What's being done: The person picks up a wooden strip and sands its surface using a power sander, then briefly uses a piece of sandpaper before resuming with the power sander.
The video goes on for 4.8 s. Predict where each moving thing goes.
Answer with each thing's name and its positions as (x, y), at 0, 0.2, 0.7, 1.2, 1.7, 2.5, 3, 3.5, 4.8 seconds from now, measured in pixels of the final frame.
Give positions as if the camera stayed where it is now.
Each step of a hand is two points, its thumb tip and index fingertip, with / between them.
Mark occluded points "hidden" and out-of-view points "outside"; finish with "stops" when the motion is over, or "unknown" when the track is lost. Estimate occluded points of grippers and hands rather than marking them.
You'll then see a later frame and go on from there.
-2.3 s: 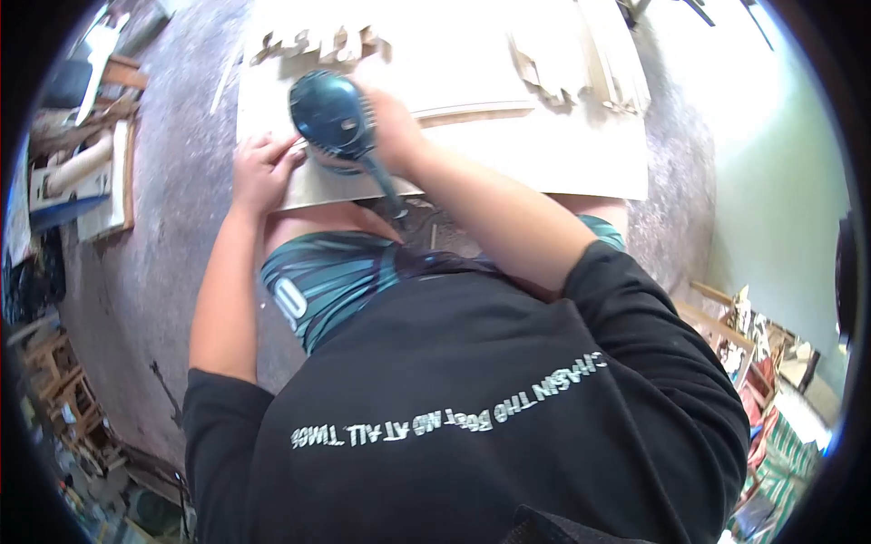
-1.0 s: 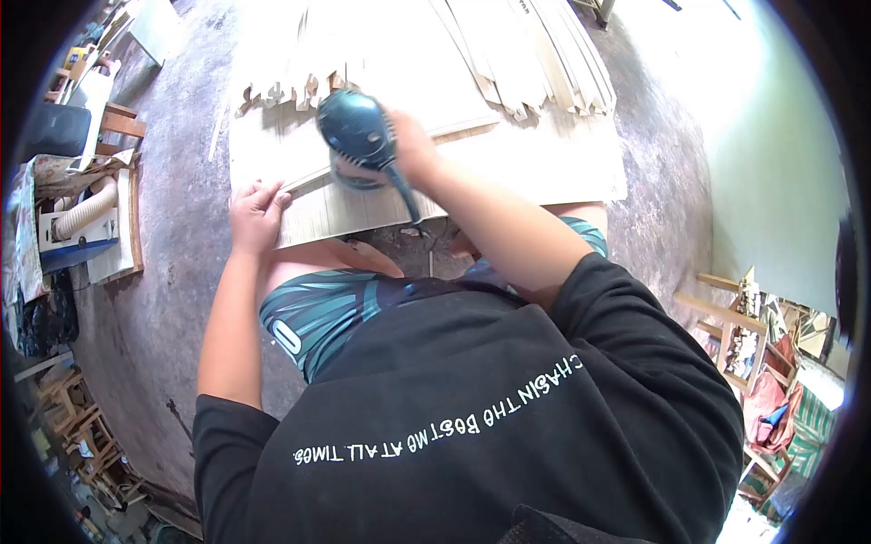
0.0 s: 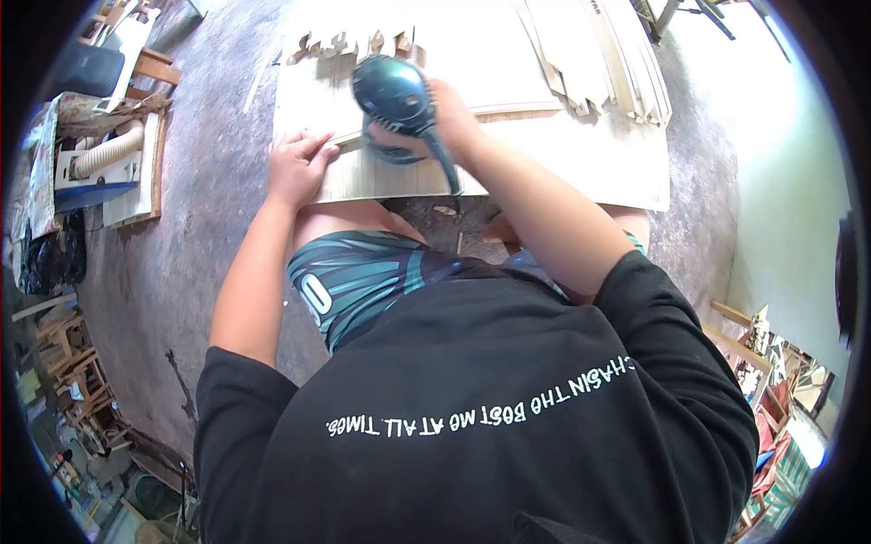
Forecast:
teal and black power sander: (392, 105) (374, 109) (510, 91) (631, 184) (671, 205) (581, 141) (483, 116) (536, 107) (516, 111)
long pale wooden strip: (433, 116) (435, 116) (440, 117) (449, 130) (322, 117) (433, 140) (440, 137) (455, 135) (446, 140)
left hand: (332, 150)/(328, 136) (335, 150)/(329, 139) (334, 152)/(330, 138) (483, 133)/(476, 120) (276, 92)/(228, 102) (398, 144)/(383, 128) (363, 156)/(351, 147) stops
right hand: (373, 136)/(381, 92) (360, 148)/(366, 88) (486, 105)/(506, 68) (611, 182)/(644, 155) (656, 192)/(689, 166) (560, 141)/(580, 125) (484, 107)/(475, 96) (512, 111)/(522, 97) (485, 124)/(499, 102)

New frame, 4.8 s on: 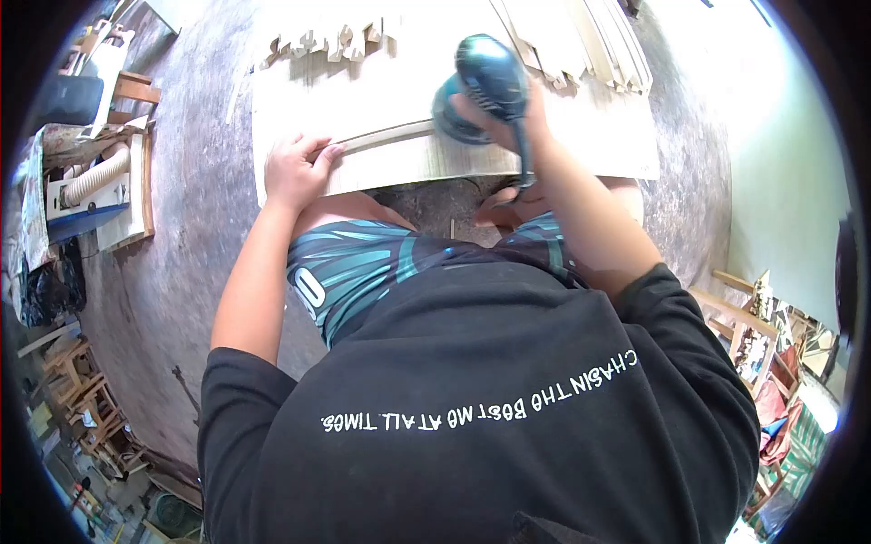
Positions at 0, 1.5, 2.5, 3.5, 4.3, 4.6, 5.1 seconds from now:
teal and black power sander: (483, 88) (397, 105) (397, 103) (551, 115) (429, 100) (535, 88) (421, 101)
left hand: (333, 149)/(323, 139) (338, 148)/(327, 140) (336, 151)/(326, 143) (342, 147)/(338, 130) stops
right hand: (453, 104)/(466, 81) (382, 135)/(388, 89) (377, 129)/(387, 88) (526, 121)/(545, 97) (406, 128)/(422, 81) (508, 96)/(528, 76) (395, 127)/(406, 91)

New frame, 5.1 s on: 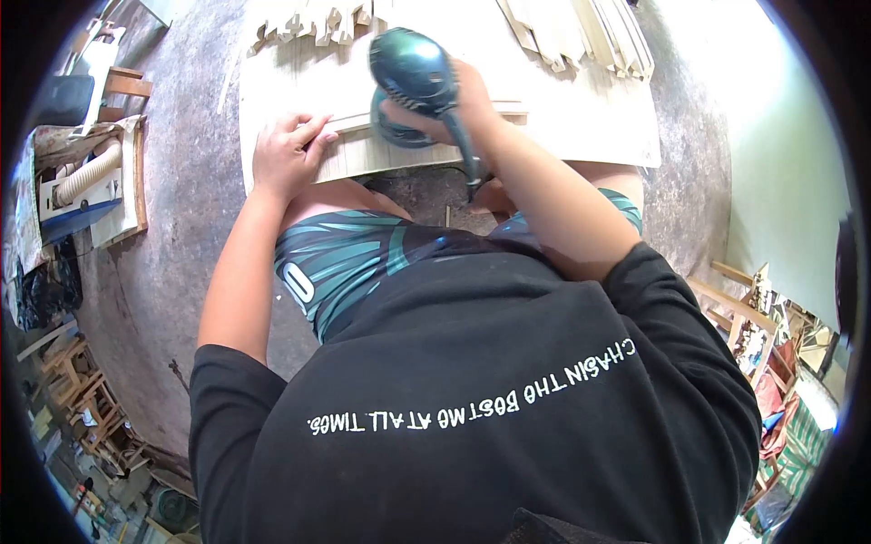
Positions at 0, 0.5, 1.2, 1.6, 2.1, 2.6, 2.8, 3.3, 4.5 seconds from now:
teal and black power sander: (411, 84) (498, 81) (399, 81) (523, 82) (572, 103) (424, 96) (337, 104) (564, 102) (520, 82)
long pale wooden strip: (406, 114) (414, 115) (413, 112) (419, 117) (401, 126) (394, 125) (398, 118) (393, 120) (388, 134)
left hand: (333, 136)/(327, 121) (332, 134)/(328, 116) (334, 135)/(331, 117) (333, 134)/(330, 116) (306, 148)/(293, 131) (297, 153)/(289, 140) (298, 150)/(292, 136) (298, 146)/(291, 141) (323, 174)/(297, 163)
right hand: (383, 112)/(394, 74) (466, 100)/(486, 64) (382, 108)/(396, 64) (491, 95)/(510, 64) (548, 106)/(567, 81) (396, 129)/(406, 78) (326, 139)/(332, 77) (541, 101)/(561, 78) (494, 85)/(516, 67)

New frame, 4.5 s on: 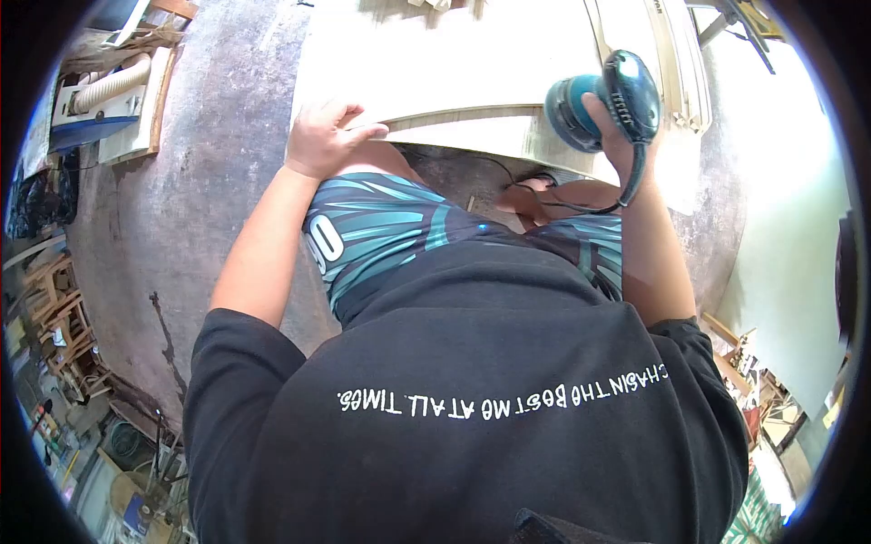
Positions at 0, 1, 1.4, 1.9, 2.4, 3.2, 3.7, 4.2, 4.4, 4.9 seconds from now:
teal and black power sander: (604, 103) (606, 93) (549, 68) (529, 61) (604, 60) (574, 41) (498, 46) (431, 63) (456, 54) (455, 51)
long pale wooden strip: (463, 110) (459, 108) (461, 95) (465, 94) (470, 83) (462, 80) (458, 85) stops
right hand: (582, 98)/(603, 88) (586, 88)/(599, 69) (514, 81)/(537, 54) (501, 78)/(523, 45) (582, 60)/(600, 47) (553, 34)/(569, 24) (470, 60)/(484, 35) (401, 86)/(416, 53) (420, 76)/(433, 45) (425, 74)/(431, 36)

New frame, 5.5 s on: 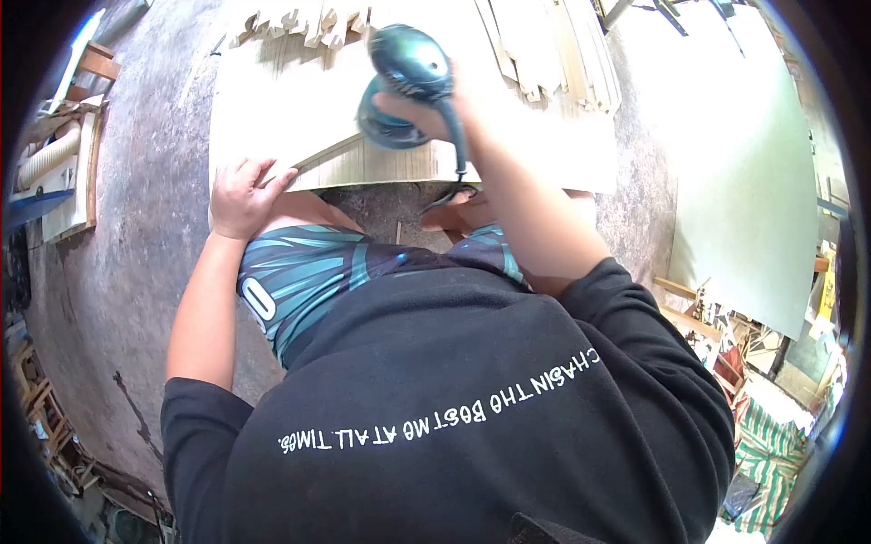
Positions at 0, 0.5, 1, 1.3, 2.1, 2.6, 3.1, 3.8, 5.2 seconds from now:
teal and black power sander: (404, 82) (497, 69) (497, 67) (485, 67) (376, 104) (513, 81) (510, 79) (339, 114) (525, 105)
right hand: (376, 105)/(396, 70) (474, 73)/(493, 51) (477, 71)/(493, 50) (461, 74)/(479, 52) (351, 138)/(369, 92) (489, 86)/(509, 64) (487, 79)/(506, 62) (323, 142)/(330, 102) (501, 110)/(519, 84)

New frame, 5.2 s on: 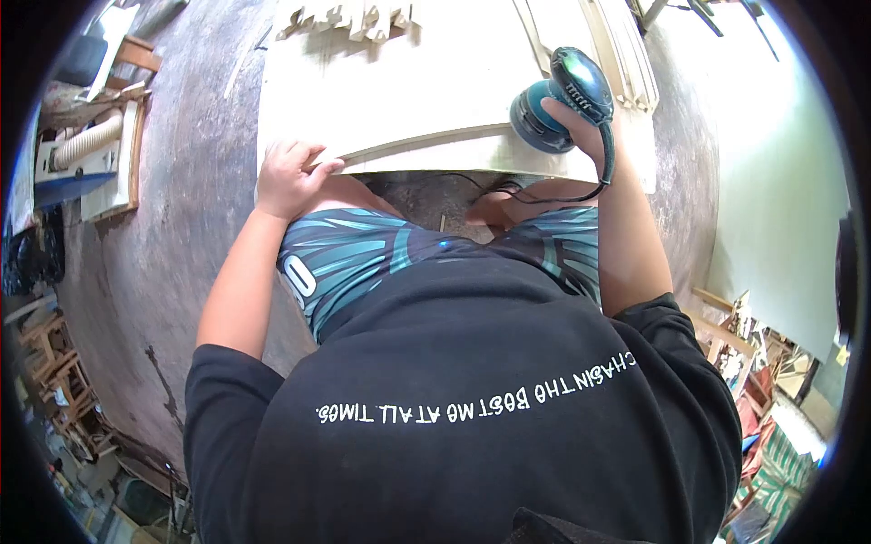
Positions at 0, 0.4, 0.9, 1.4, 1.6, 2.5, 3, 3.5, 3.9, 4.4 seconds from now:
teal and black power sander: (563, 99) (636, 164) (663, 179) (644, 169) (641, 167) (569, 109) (567, 106) (549, 105) (506, 99) (481, 96)
long pale wooden strip: (416, 136) (428, 129) (409, 53) (369, 152) (382, 156) (410, 130) (407, 129) (407, 128) (410, 131) (415, 132)
left hand: (338, 164)/(320, 151) (387, 154)/(377, 124) (439, 11)/outside (330, 121)/(293, 113) (356, 146)/(341, 114) (394, 136)/(376, 119) (395, 138)/(374, 126) stops
right hand: (540, 104)/(558, 80) (617, 164)/(640, 141) (646, 173)/(670, 150) (631, 167)/(651, 138) (626, 165)/(645, 134) (546, 115)/(565, 95) (545, 113)/(564, 88) (524, 117)/(543, 85) (483, 115)/(483, 83) (457, 122)/(482, 71)

